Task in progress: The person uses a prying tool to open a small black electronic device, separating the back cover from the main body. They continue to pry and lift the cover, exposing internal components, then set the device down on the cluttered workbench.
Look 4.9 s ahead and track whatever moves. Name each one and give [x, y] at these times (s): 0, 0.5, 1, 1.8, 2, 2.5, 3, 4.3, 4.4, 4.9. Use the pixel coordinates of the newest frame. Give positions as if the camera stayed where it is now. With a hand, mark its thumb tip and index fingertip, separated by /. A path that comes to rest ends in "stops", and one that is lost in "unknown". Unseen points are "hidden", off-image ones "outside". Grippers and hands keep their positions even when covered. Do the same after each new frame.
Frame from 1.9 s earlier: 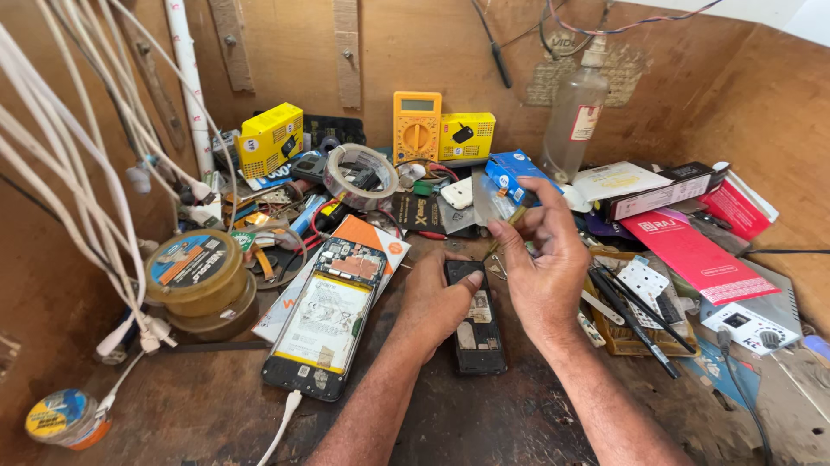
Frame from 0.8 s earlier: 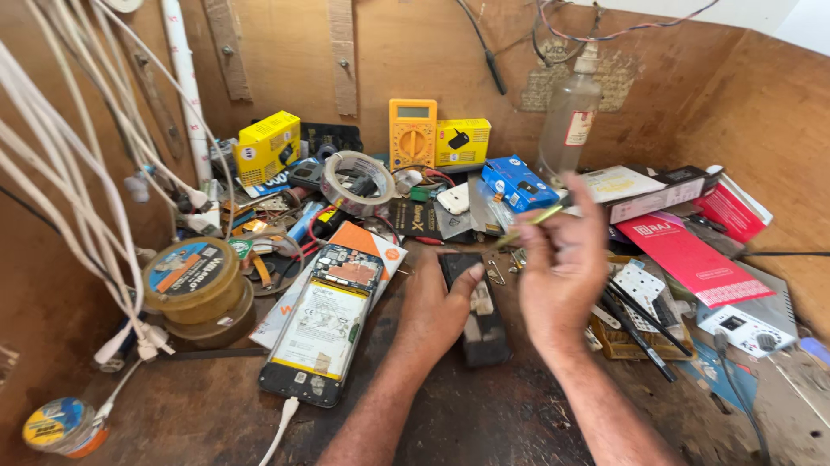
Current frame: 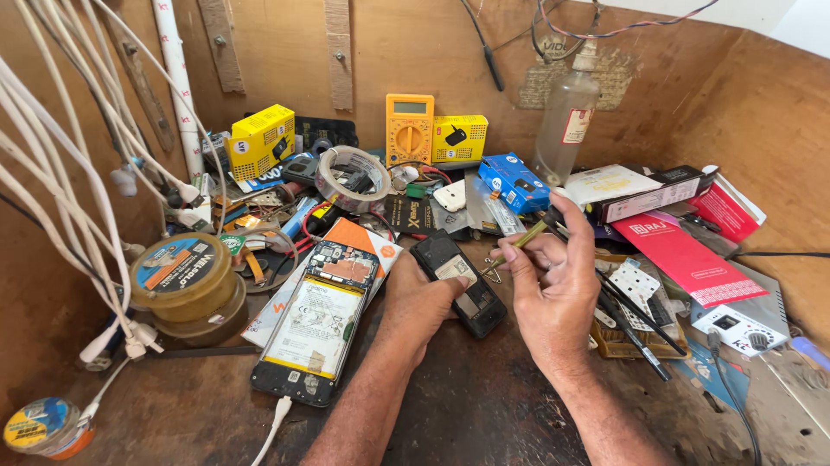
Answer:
small black phone body: [459, 285] [462, 286] [467, 288] [470, 289] [472, 286] [472, 281] [468, 265] stops
black phone back cover: [459, 285] [462, 286] [467, 288] [470, 289] [472, 286] [472, 281] [468, 265] stops
left hand: [467, 280]/[446, 256] [470, 278]/[450, 255] [472, 282]/[460, 256] [472, 286]/[456, 263] [474, 284]/[466, 255] [473, 275]/[462, 246] [477, 271]/[472, 240] [464, 293]/[470, 239] [467, 295]/[468, 240] [469, 300]/[468, 237]
right hand: [509, 249]/[555, 197] [498, 254]/[541, 202] [498, 248]/[544, 198] [509, 242]/[543, 195] [516, 242]/[547, 195] [514, 246]/[543, 198] [518, 231]/[559, 179] [533, 241]/[575, 197] [523, 240]/[562, 195] [494, 251]/[542, 197]

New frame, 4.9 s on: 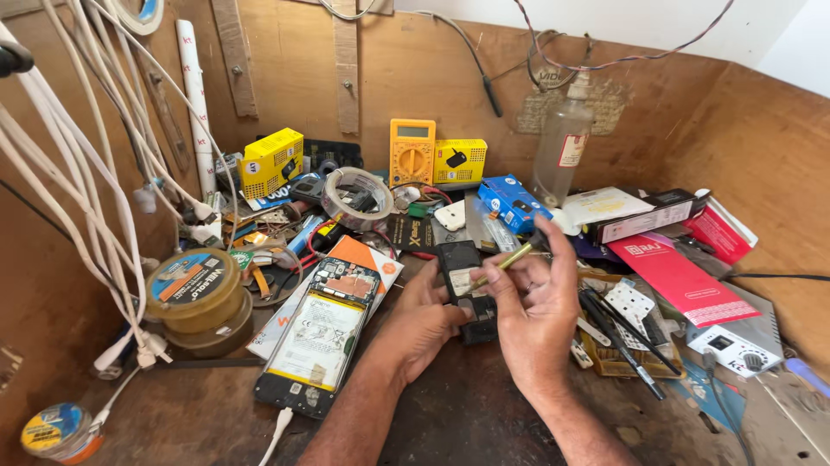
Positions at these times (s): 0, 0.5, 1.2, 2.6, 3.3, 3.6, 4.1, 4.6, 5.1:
small black phone body: [466, 287] [469, 290] [465, 280] [460, 269] stops
black phone back cover: [466, 287] [469, 290] [465, 280] [460, 269] stops
gold-shafted screwdriver: [511, 259] [493, 265] [474, 263] [553, 271] [551, 279] [528, 286] [521, 284] [496, 294] [490, 296]
left hand: [468, 317]/[468, 256] [473, 320]/[470, 252] [480, 305]/[471, 256] [467, 294]/[460, 247] stops
right hand: [492, 269]/[539, 217] [480, 277]/[518, 225] [459, 274]/[498, 217] [531, 262]/[588, 220] [527, 274]/[576, 230] [510, 280]/[552, 235] [502, 279]/[545, 226] [487, 290]/[523, 238] [478, 294]/[508, 245]

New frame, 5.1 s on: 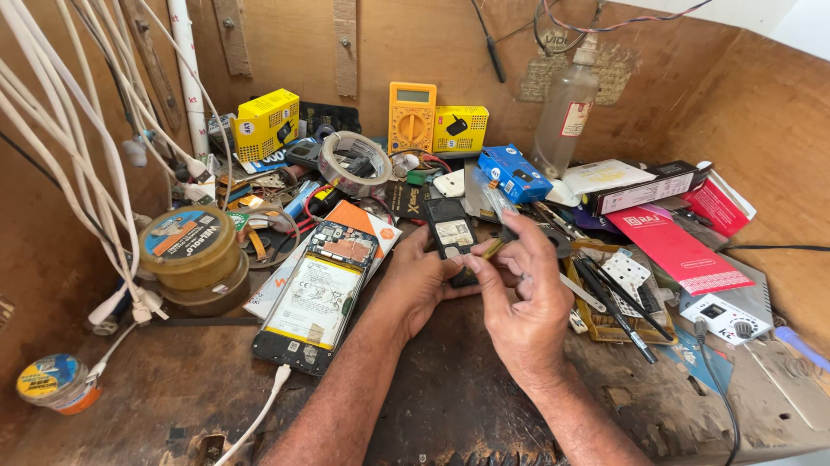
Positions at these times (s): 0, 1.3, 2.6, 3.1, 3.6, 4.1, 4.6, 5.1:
small black phone body: [454, 241] [461, 250] [450, 239] [439, 237] [419, 231] stops
black phone back cover: [454, 241] [461, 250] [450, 239] [439, 237] [419, 231] stops
gold-shafted screwdriver: [493, 249] [576, 231] [578, 242] stops
flat metal prying tool: hidden [540, 288] [541, 262] [511, 271] [487, 265] [478, 257] [468, 271] [490, 291]
left hand: [462, 260]/[465, 229] [450, 236]/[460, 236] [436, 228]/[446, 222] [425, 229]/[435, 224] [406, 223]/[417, 217] [404, 221]/[417, 216] [407, 220]/[413, 211] [402, 222]/[410, 216]
right hand: [476, 262]/[507, 212] [574, 248]/[579, 234] [538, 273]/[556, 282] [511, 281]/[525, 287] [490, 277]/[501, 282] [480, 266]/[491, 274] [469, 279]/[480, 284] [481, 268]/[493, 279]

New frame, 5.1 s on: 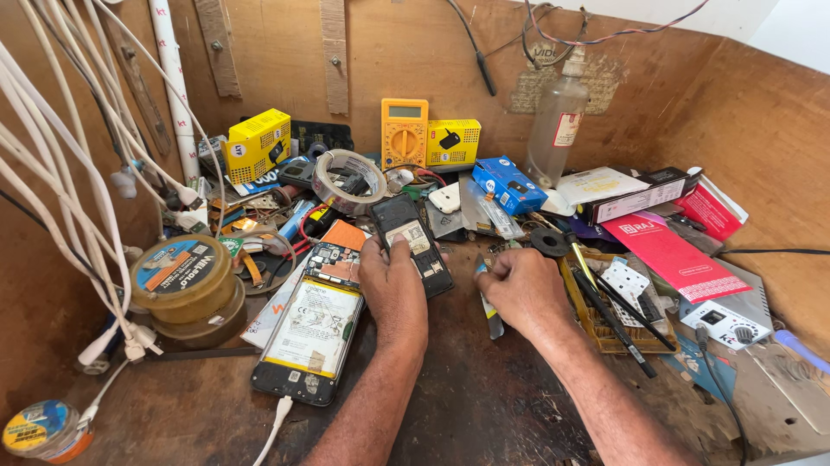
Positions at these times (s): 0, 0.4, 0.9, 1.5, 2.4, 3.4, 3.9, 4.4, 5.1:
small black phone body: [414, 246] [409, 247] [426, 249] [456, 270] [454, 269] [459, 270] [457, 270] [458, 273] [457, 266]
black phone back cover: [414, 246] [409, 247] [426, 249] [456, 270] [454, 269] [459, 270] [457, 270] [458, 273] [457, 266]
flat metal prying tool: [489, 303] [458, 295] [490, 333] [505, 247] [502, 273] [499, 266] [497, 262] [492, 259] [509, 287]
left hand: [399, 237]/[406, 230] [396, 235]/[402, 229] [417, 241]/[413, 234] [454, 268]/[425, 224] [454, 269]/[431, 220] [456, 270]/[439, 220] [455, 269]/[439, 222] [456, 270]/[439, 221] [451, 260]/[436, 232]
right hand: [479, 280]/[492, 290] [451, 271]/[461, 281] [486, 308]/[497, 321] [503, 254]/[503, 220] [482, 265]/[484, 247] [488, 260]/[487, 248] [479, 251]/[486, 236] [478, 245]/[475, 241] [500, 285]/[501, 272]

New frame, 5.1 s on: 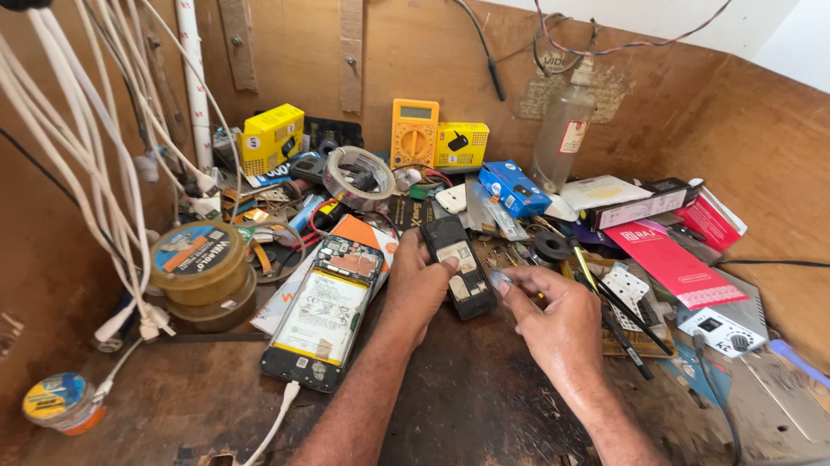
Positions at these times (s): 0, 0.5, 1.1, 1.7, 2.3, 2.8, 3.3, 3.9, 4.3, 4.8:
small black phone body: [459, 267] [455, 266] [456, 267] [452, 263] [455, 257] [501, 292] [469, 281] [471, 295] [475, 288] [470, 286]
black phone back cover: [459, 267] [455, 266] [456, 267] [452, 263] [455, 257] [501, 292] [469, 281] [471, 295] [475, 288] [470, 286]
flat metal prying tool: [511, 289] [506, 293] [518, 306] [513, 301] [534, 298] [577, 267] [538, 293] [503, 272] [502, 267] [491, 265]
left hand: [454, 260]/[439, 232] [452, 259]/[434, 229] [451, 260]/[436, 229] [446, 257]/[428, 229] [446, 249]/[435, 228] [495, 270]/[498, 259] [423, 227]/[451, 229] [439, 227]/[461, 237] [442, 223]/[462, 232] [439, 231]/[459, 232]
right hand: [502, 286]/[503, 273] [496, 288]/[504, 276] [502, 285]/[496, 281] [500, 296]/[506, 284] [524, 273]/[519, 276] [537, 257]/[545, 270] [506, 288]/[511, 308] [494, 265]/[494, 257] [488, 259]/[490, 248] [483, 258]/[483, 245]

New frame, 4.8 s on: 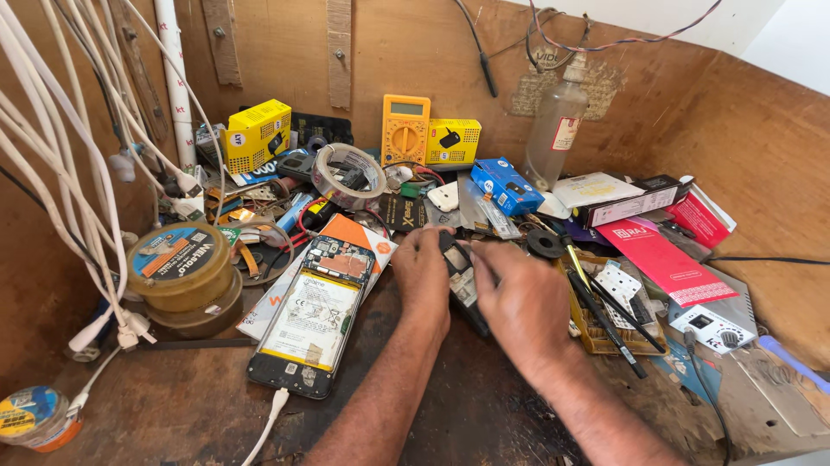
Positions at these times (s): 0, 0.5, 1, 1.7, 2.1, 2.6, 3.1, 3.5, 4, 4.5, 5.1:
black phone back cover: [463, 285] [462, 284] [455, 278] [454, 278] [456, 278] [454, 277] [454, 279] [452, 276] [456, 275] [549, 249] [541, 245]
flat metal prying tool: [484, 264] [492, 265] [513, 282] [512, 303] [513, 287] [507, 286] [509, 279] [499, 295] [500, 295] [617, 260] [608, 270]
left hand: [431, 229]/[451, 230] [413, 227]/[445, 228] [404, 223]/[440, 222] [401, 225]/[440, 222] [402, 223]/[443, 223] [402, 225]/[441, 225] [399, 225]/[440, 224] [398, 223]/[437, 225] [395, 221]/[434, 226] [397, 223]/[443, 227] [399, 225]/[443, 226]
right hand: [476, 257]/[476, 244] [476, 249]/[470, 250] [496, 282]/[497, 270] [496, 285]/[489, 283] [497, 288]/[499, 273] [492, 281]/[491, 274] [496, 284]/[501, 272] [457, 322]/[499, 278] [459, 316]/[490, 283] [579, 253]/[590, 257] [563, 267]/[593, 248]

